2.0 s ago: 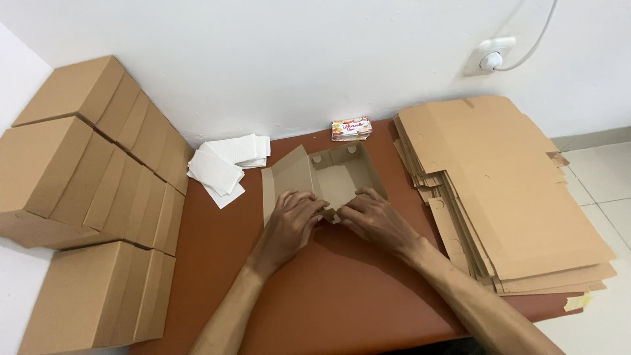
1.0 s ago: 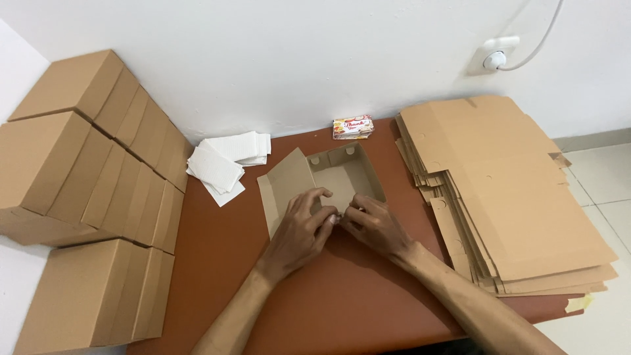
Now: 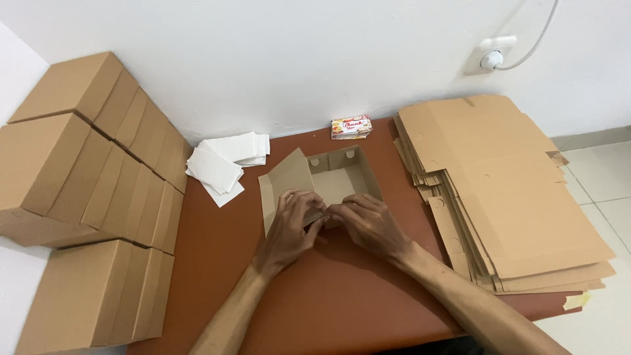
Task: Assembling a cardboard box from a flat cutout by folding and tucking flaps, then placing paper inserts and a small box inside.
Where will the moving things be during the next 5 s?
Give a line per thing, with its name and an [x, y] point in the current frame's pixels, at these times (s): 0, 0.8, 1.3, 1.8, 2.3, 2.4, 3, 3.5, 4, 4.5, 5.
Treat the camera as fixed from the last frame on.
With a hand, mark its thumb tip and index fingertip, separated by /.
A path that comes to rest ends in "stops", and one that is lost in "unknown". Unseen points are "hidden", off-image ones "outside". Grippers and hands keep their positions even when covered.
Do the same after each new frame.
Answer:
brown cardboard box with hinged lid: [331, 184] [331, 193] [324, 202] [324, 202] [324, 197] [323, 197] [318, 191] [319, 191] [318, 188] [306, 197] [316, 190]
white folded paper insert: [214, 169] [213, 168] [212, 170] [217, 179] [312, 224] stops
colorful thank-you card: [350, 124] [350, 124] [350, 124] [350, 124] [350, 124] [350, 124] [351, 126] [349, 128] [340, 166] [258, 201] [258, 201]
left hand: [322, 219]/[324, 203] [236, 193]/[232, 181] [233, 188]/[226, 179] [248, 174]/[246, 168] [313, 236]/[315, 228] [303, 233]/[307, 227] [272, 200]/[285, 180] [278, 203]/[286, 186] [275, 203]/[285, 183] [248, 188]/[245, 175] [270, 184]/[270, 173]
right hand: [335, 211]/[330, 209] [378, 178]/[369, 191] [375, 199]/[354, 191] [379, 177]/[371, 163] [389, 154]/[377, 146] [386, 144]/[374, 137] [367, 137]/[362, 127] [368, 131]/[371, 140] [348, 164]/[349, 163] [348, 172]/[354, 169] [380, 166]/[376, 147]

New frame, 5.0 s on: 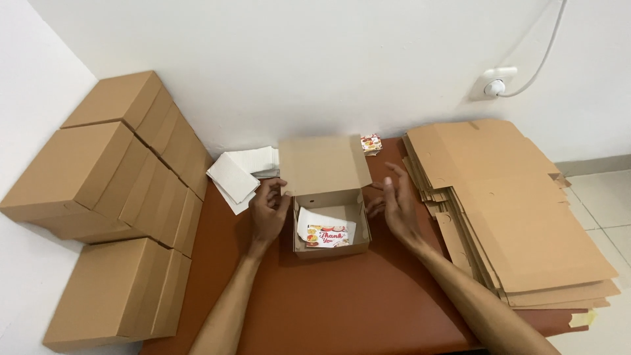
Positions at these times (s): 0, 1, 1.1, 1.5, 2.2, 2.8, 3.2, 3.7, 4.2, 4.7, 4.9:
brown cardboard box with hinged lid: [328, 202] [316, 232] [314, 212] [326, 202] [302, 197] [301, 199] [300, 198] [299, 196] [299, 196] [310, 198] [318, 205]
left hand: [284, 195]/[285, 185] [256, 188]/[266, 184] [265, 192]/[276, 187] [309, 223]/[313, 208] [341, 226]/[342, 223] [350, 231]/[348, 233] [348, 230]/[345, 231] [341, 224]/[343, 228] [341, 223]/[343, 221] [341, 230]/[343, 232] [327, 246]/[325, 249]
right hand: [390, 181]/[386, 164] [380, 207]/[379, 204] [385, 203]/[384, 198] [394, 200]/[386, 199] [354, 220]/[352, 213] [353, 219]/[343, 217] [353, 221]/[343, 220] [347, 230]/[344, 222] [349, 225]/[344, 220] [392, 198]/[386, 174] [408, 196]/[383, 171]

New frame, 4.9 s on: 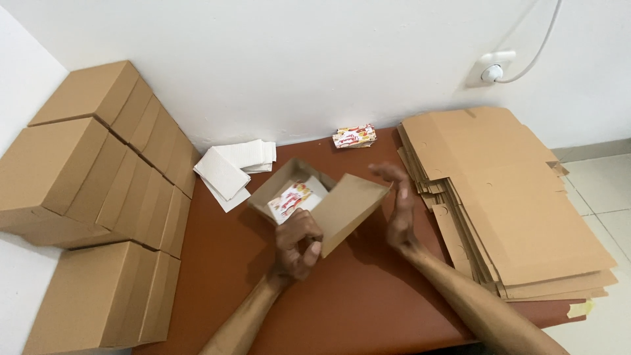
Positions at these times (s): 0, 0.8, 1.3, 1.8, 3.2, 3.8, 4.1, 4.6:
brown cardboard box with hinged lid: [311, 202] [344, 188] [358, 191] [360, 187] [364, 185] stops
left hand: [320, 245]/[319, 247] [289, 214]/[290, 200] [332, 236]/[331, 232] [323, 221]/[333, 220] [326, 222]/[333, 222] [329, 230]/[333, 223] [333, 239]/[336, 221] [331, 232]/[337, 214]
right hand: [404, 190]/[378, 164] [385, 218]/[377, 210] [346, 232]/[349, 234] [336, 231]/[338, 238] [333, 229]/[336, 235] [333, 223]/[336, 227] stops

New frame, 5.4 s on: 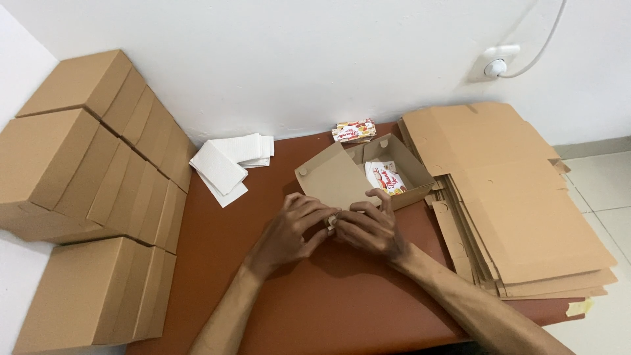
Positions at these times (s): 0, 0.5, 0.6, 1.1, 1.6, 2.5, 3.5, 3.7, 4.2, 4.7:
brown cardboard box with hinged lid: [364, 177] [363, 176] [363, 175] [363, 177] [348, 174] [326, 186] [326, 192] stops
left hand: [331, 231]/[337, 214] [324, 223]/[333, 212] [323, 222]/[331, 211] [326, 221]/[330, 200] [275, 190]/[285, 188] [290, 191]/[282, 160] [282, 221]/[296, 185] [279, 220]/[294, 179] [273, 220]/[295, 178] [298, 196]/[295, 165]
right hand: [336, 220]/[335, 224] [334, 216]/[333, 218] [335, 215]/[332, 213] [335, 217]/[331, 214] [350, 191]/[356, 175] [362, 182]/[358, 169] [365, 190]/[353, 171] [370, 191]/[348, 175] [360, 188]/[349, 178] [347, 197]/[342, 168]

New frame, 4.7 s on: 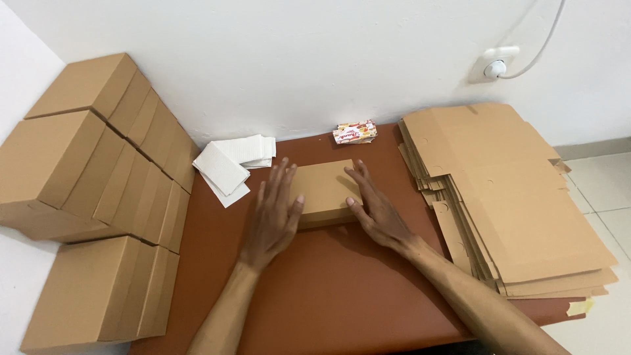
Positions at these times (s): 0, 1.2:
left hand: [300, 197]/[298, 167] [321, 222]/[302, 178]
right hand: [349, 198]/[344, 170] [347, 201]/[355, 162]

